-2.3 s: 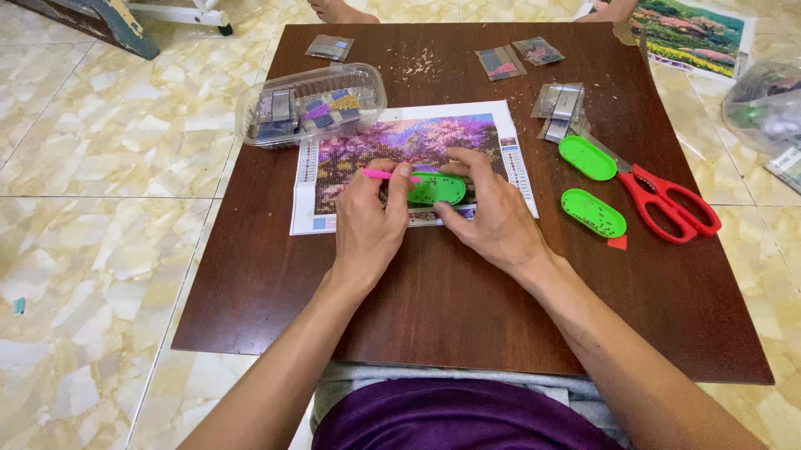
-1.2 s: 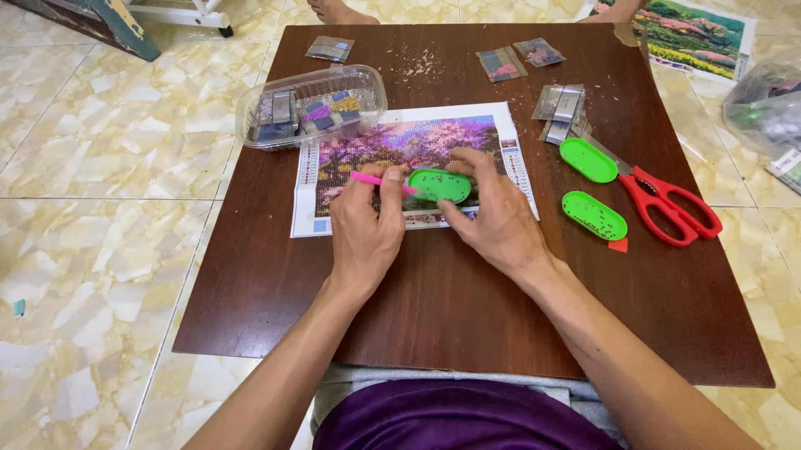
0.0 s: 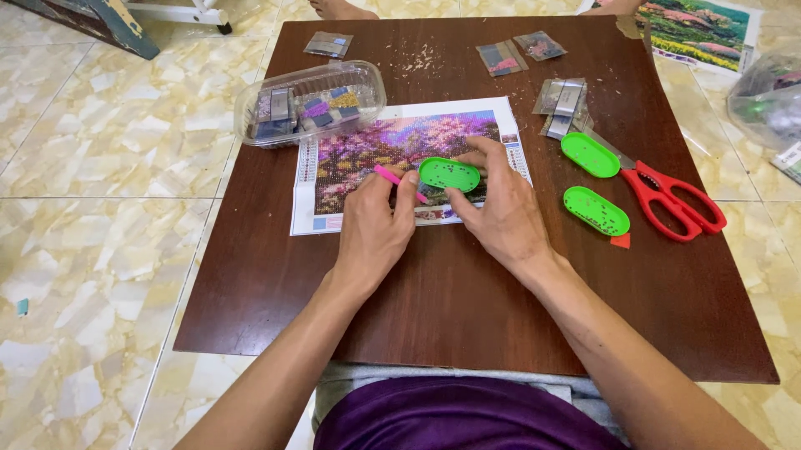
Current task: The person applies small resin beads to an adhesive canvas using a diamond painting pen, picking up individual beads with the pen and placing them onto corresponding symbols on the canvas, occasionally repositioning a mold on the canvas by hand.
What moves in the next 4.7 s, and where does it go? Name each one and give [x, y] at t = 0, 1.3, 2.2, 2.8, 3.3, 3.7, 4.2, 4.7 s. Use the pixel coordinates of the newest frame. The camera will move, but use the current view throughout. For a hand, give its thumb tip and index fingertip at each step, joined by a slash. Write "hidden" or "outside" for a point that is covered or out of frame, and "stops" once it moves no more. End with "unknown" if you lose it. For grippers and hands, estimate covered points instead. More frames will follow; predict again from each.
pink diamond painting pen: [400, 184] [397, 181] [395, 180] [424, 213] [419, 210] [376, 177] [386, 179] [379, 179]
green oval bead tray: [449, 174] [448, 176] [448, 175] [449, 176] [447, 176] [440, 185] stops
left hand: [409, 174]/[415, 194] [408, 171]/[414, 190] [404, 174]/[412, 188] [428, 217]/[429, 216] [424, 216]/[431, 208] [377, 164]/[394, 176] [395, 167]/[403, 182] [385, 168]/[397, 183]
right hand: [451, 192]/[469, 140] [452, 194]/[467, 141] [451, 194]/[468, 142] [451, 194]/[467, 143] [449, 194]/[464, 142] [444, 203]/[452, 148] [439, 207]/[444, 153] [441, 205]/[446, 152]

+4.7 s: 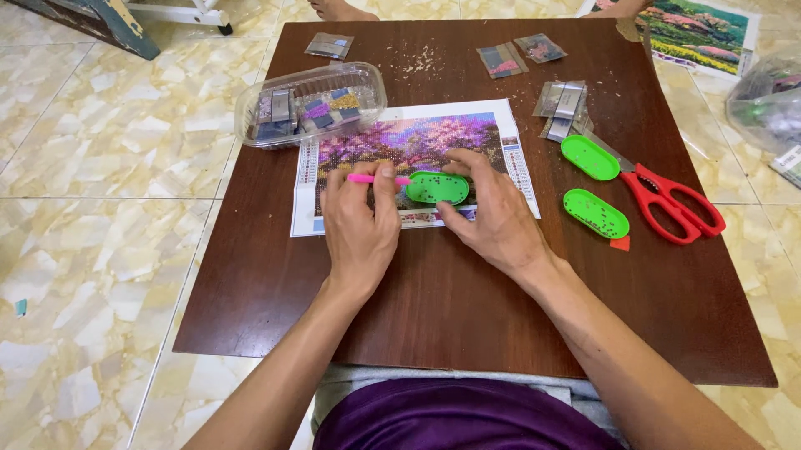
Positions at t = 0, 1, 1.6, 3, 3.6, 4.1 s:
pink diamond painting pen: [379, 180] [382, 178] [382, 183] [393, 186] stops
green oval bead tray: [438, 188] [435, 191] [449, 175] stops
left hand: [386, 169]/[397, 184] [384, 165]/[395, 184] [385, 170]/[396, 192] [398, 171]/[407, 192] stops
right hand: [441, 206]/[446, 153] [439, 208]/[445, 154] [452, 197]/[466, 146] stops

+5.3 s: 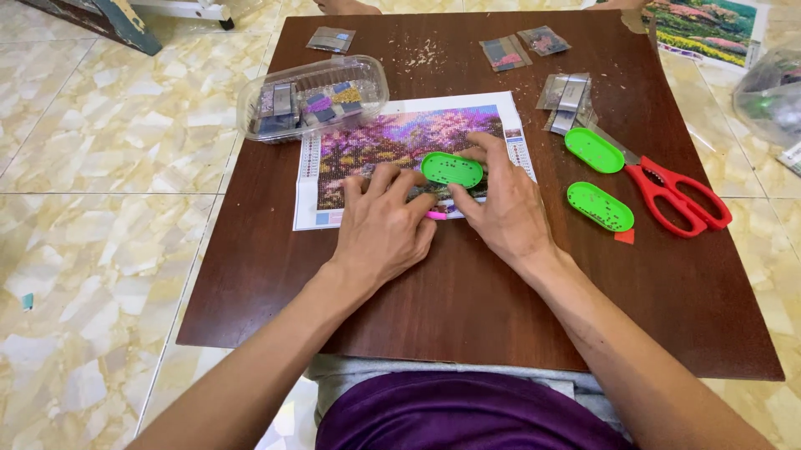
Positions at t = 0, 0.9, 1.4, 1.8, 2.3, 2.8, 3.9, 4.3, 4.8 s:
pink diamond painting pen: [419, 214] [383, 181] [379, 165] [408, 184] [373, 163] [383, 171] [382, 175] [393, 177] [397, 177]
green oval bead tray: [452, 169] [452, 169] [441, 178] [438, 180] [450, 165] [444, 175] [443, 176] [451, 170] [451, 171]
left hand: [423, 215]/[431, 209] [388, 182]/[404, 164] [376, 152]/[396, 166] [420, 173]/[420, 194] [373, 156]/[391, 159] [388, 158]/[395, 175] [384, 157]/[396, 183] [399, 164]/[403, 190] [401, 165]/[406, 188]
right hand: [456, 187]/[470, 137] [454, 187]/[468, 136] [446, 197]/[454, 142] [447, 201]/[452, 144] [452, 186]/[471, 131] [447, 195]/[458, 141] [446, 191]/[457, 139] [454, 189]/[469, 139] [453, 190]/[468, 139]

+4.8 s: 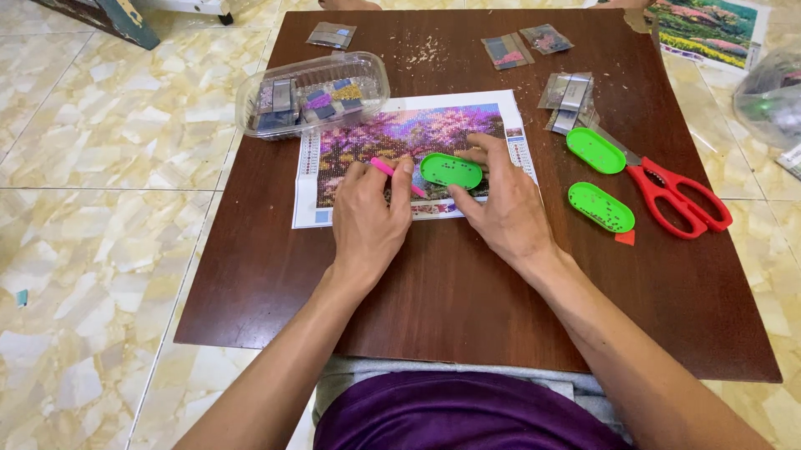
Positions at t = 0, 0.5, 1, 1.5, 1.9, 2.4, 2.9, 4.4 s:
green oval bead tray: [452, 170] [452, 171] [452, 171] [452, 170] [451, 171] [451, 172] [451, 171] [438, 181]
right hand: [453, 189]/[470, 138] [453, 188]/[469, 137] [453, 189]/[469, 138] [455, 190]/[471, 139] [454, 191]/[470, 138] [454, 190]/[470, 138] [454, 189]/[470, 137] [444, 200]/[452, 147]

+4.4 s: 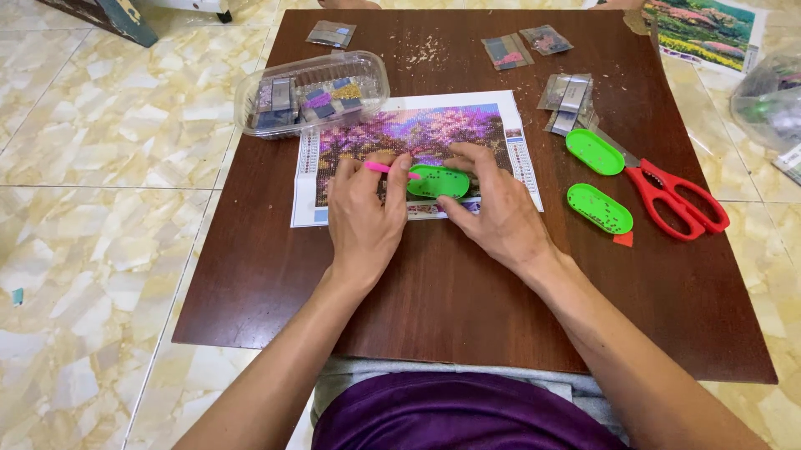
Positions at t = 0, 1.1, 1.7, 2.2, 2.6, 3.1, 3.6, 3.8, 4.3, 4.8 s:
pink diamond painting pen: [392, 171] [389, 169] [384, 169] [372, 166] [383, 166] [383, 167] [389, 174] [395, 175] [399, 176] [407, 179]
green oval bead tray: [438, 181] [435, 186] [436, 184] [444, 176] [443, 178] [443, 178] [448, 170] stops
left hand: [402, 159]/[403, 172] [400, 159]/[403, 175] [391, 154]/[395, 168] [374, 153]/[387, 169] [387, 154]/[396, 171] [388, 153]/[397, 171] [392, 158]/[400, 179] [402, 161]/[405, 182] [407, 161]/[408, 181] [422, 170]/[416, 188]
right hand: [443, 201]/[452, 147] [442, 205]/[447, 149] [442, 202]/[450, 148] [447, 195]/[461, 141] [446, 199]/[456, 146] [448, 199]/[456, 147] [452, 190]/[467, 139] stops

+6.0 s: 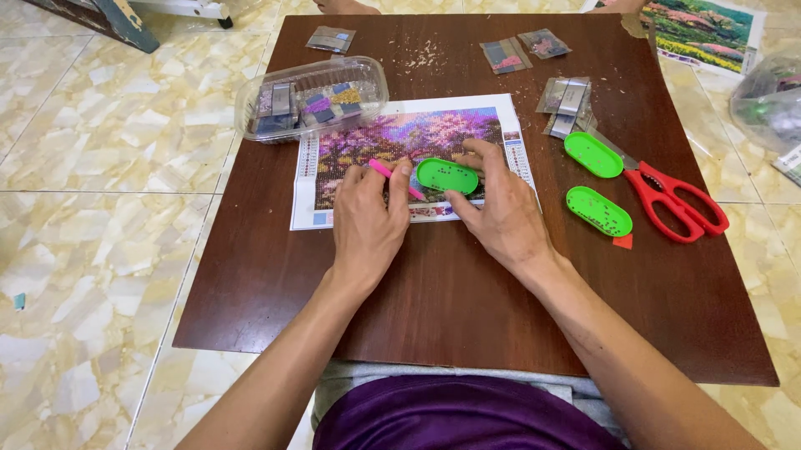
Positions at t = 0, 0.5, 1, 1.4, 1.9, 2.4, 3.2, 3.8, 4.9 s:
pink diamond painting pen: [397, 179] [408, 190] [424, 206] [423, 207] [386, 180] [413, 213] [391, 187] stops
green oval bead tray: [448, 176] [448, 176] [448, 177] [448, 176] [447, 176] [445, 177] [446, 178] [446, 177] [435, 186]
left hand: [404, 166]/[406, 188] [416, 194]/[420, 190] [426, 212]/[426, 212] [426, 214]/[426, 213] [390, 189]/[404, 176] [416, 214]/[418, 209] [401, 175]/[408, 197] [396, 175]/[403, 198] [400, 173]/[405, 176]
right hand: [450, 195]/[466, 143] [450, 191]/[466, 141] [451, 195]/[465, 142] [450, 193]/[466, 142] [450, 195]/[464, 143] [449, 196]/[462, 145] [450, 197]/[462, 145] [451, 198]/[462, 145] [442, 205]/[449, 150]

